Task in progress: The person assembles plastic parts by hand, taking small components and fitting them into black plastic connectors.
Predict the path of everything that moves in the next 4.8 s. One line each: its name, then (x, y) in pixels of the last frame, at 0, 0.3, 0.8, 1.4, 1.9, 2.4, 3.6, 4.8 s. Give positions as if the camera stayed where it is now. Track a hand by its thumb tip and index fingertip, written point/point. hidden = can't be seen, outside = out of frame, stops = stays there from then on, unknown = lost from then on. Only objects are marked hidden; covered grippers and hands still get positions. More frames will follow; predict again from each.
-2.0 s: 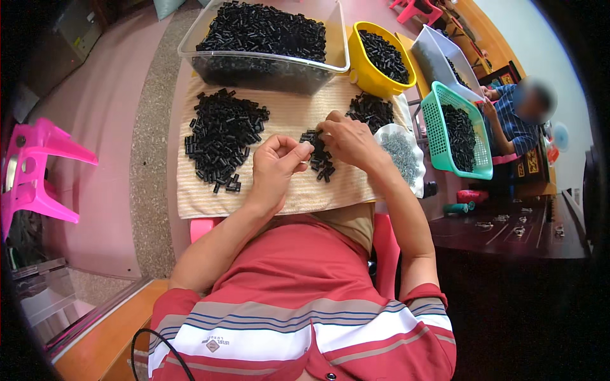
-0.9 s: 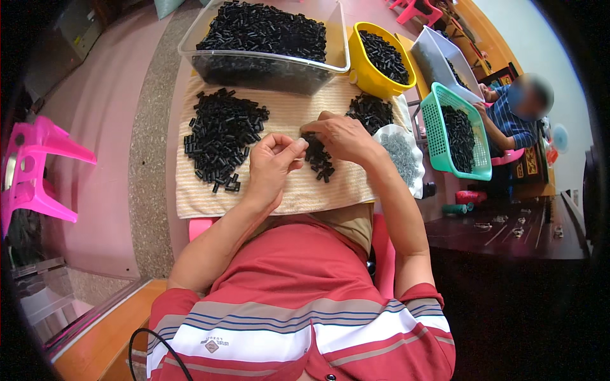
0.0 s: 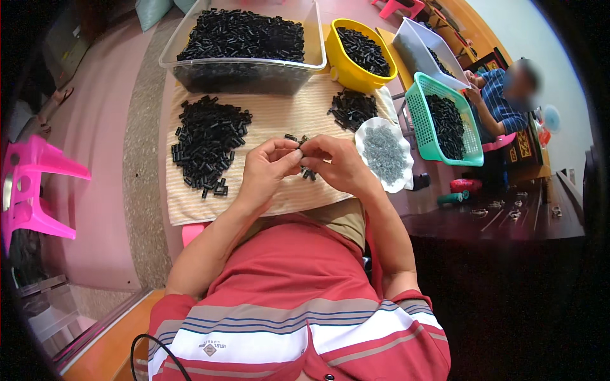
small black plastic connector piece: (300, 149) (303, 152) (303, 155) hidden hidden hidden hidden (317, 172)
left hand: (299, 152)/(298, 147) (299, 154)/(301, 152) (301, 159)/(298, 157) (305, 166)/(300, 159) (308, 166)/(307, 158) (311, 169)/(308, 163) (314, 175)/(312, 168) (317, 179)/(319, 170)
right hand: (306, 161)/(304, 150) (307, 157)/(307, 152) (311, 160)/(305, 152) (307, 178)/(306, 158) (355, 167)/(359, 152) (364, 175)/(371, 165) (359, 171)/(363, 166) (350, 166)/(352, 159)

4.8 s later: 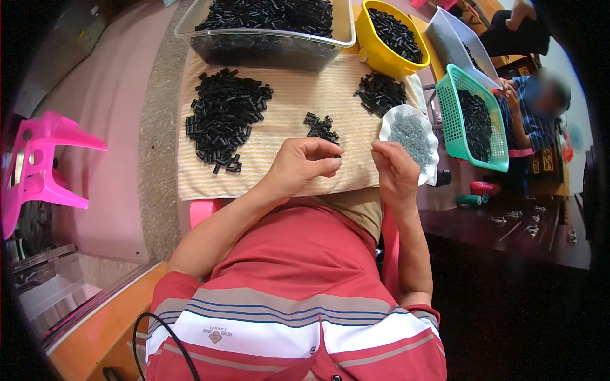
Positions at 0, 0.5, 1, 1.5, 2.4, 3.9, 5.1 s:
tiny metal spring: hidden (348, 150) (339, 164) (337, 166) hidden hidden hidden
left hand: (338, 163)/(341, 153) (335, 159)/(338, 150) (334, 169)/(332, 158) (334, 170)/(329, 160) (326, 163)/(323, 156) (326, 158)/(320, 153) (329, 162)/(326, 158)
right hand: (374, 153)/(376, 146) (354, 152)/(354, 146) (344, 165)/(343, 162) (343, 164)/(339, 162) (338, 167)/(334, 155) (347, 141)/(342, 133) (340, 160)/(337, 153)

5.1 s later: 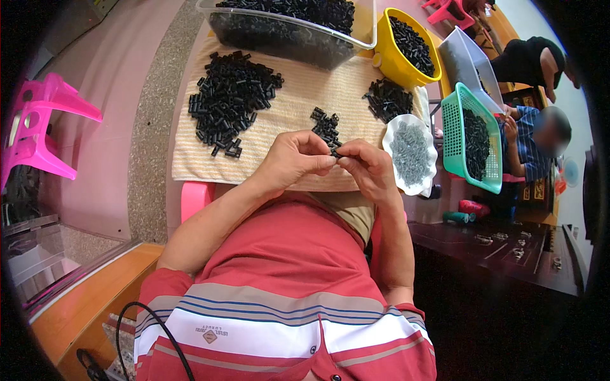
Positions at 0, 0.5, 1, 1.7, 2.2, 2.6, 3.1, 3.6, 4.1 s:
small black plastic connector piece: (333, 155) (334, 168) (335, 166) (335, 165) (333, 160) (334, 155) (332, 156) (375, 123) hidden
small black plastic connector piece: (338, 156) (341, 168) (339, 166) (338, 165) (336, 160) (336, 155) (333, 156) (376, 123) hidden
left hand: (331, 160)/(328, 155) (332, 174)/(328, 163) (332, 170)/(326, 162) (332, 170)/(328, 163) (330, 165)/(326, 159) (329, 158)/(323, 154) (328, 161)/(323, 154) (328, 148)/(326, 141) (319, 142)/(319, 136)
right hand: (342, 159)/(340, 152) (345, 172)/(341, 167) (342, 166)/(338, 163) (342, 164)/(344, 167) (341, 158)/(339, 160) (331, 165)/(341, 146) (328, 163)/(337, 150) (366, 128)/(381, 117) (422, 60)/(430, 53)

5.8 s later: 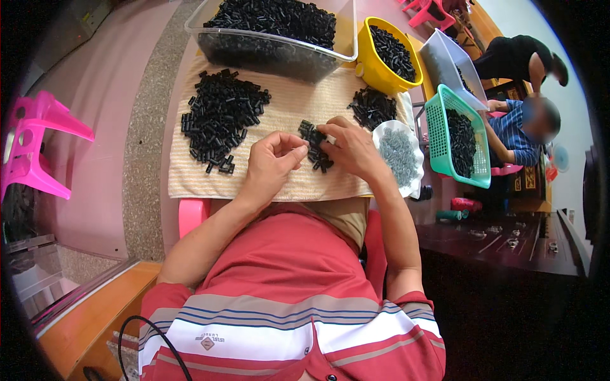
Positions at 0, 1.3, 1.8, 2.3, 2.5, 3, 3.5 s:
left hand: (305, 148)/(304, 146) (309, 157)/(309, 155) (309, 154)/(311, 153) (313, 162)/(314, 156) (314, 161)/(315, 155) (315, 165)/(315, 157) (316, 168)/(316, 159)
right hand: (327, 145)/(326, 133) (316, 174)/(323, 163) (388, 175)/(394, 171) (380, 189)/(388, 179) (383, 191)/(386, 180) (386, 195)/(390, 185) (385, 194)/(390, 184)

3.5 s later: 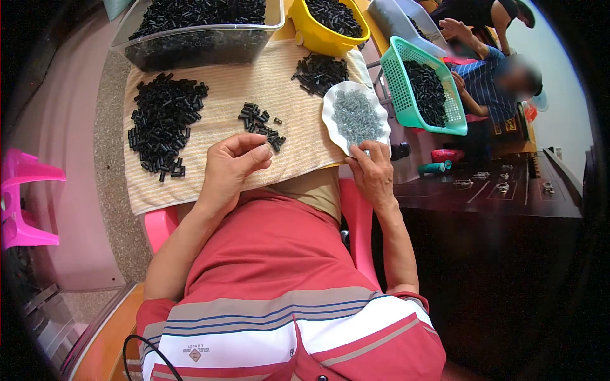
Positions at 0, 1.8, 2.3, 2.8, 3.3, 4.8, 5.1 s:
left hand: (265, 148)/(264, 139) (269, 151)/(270, 144) (273, 154)/(270, 146) (271, 152)/(270, 144) (275, 159)/(269, 147) (280, 164)/(273, 156) (276, 157)/(269, 149)
right hand: (352, 159)/(354, 148) (356, 161)/(352, 153) (343, 149)/(347, 148) (320, 146)/(326, 145) (313, 147)/(317, 145) (286, 165)/(281, 152) (294, 133)/(292, 121)

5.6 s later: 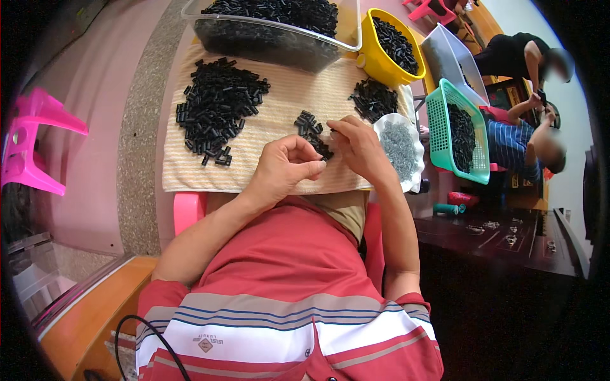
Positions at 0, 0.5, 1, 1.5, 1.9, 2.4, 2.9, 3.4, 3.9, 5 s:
small black plastic connector piece: (323, 159) (324, 160) (324, 165) (325, 165) (325, 167) (325, 167) (325, 165) (325, 166) (322, 165) (422, 51)
small black plastic connector piece: (330, 147) (329, 159) (330, 164) (329, 165) (328, 167) (328, 167) (327, 165) (326, 166) (323, 165) (423, 50)
right hand: (335, 136)/(332, 126) (332, 162)/(332, 154) (329, 170)/(330, 163) (332, 166)/(326, 161) (331, 166)/(327, 163) (332, 168)/(327, 164) (326, 175)/(328, 156) (323, 173)/(329, 156) (321, 175)/(325, 158) (412, 54)/(425, 43)

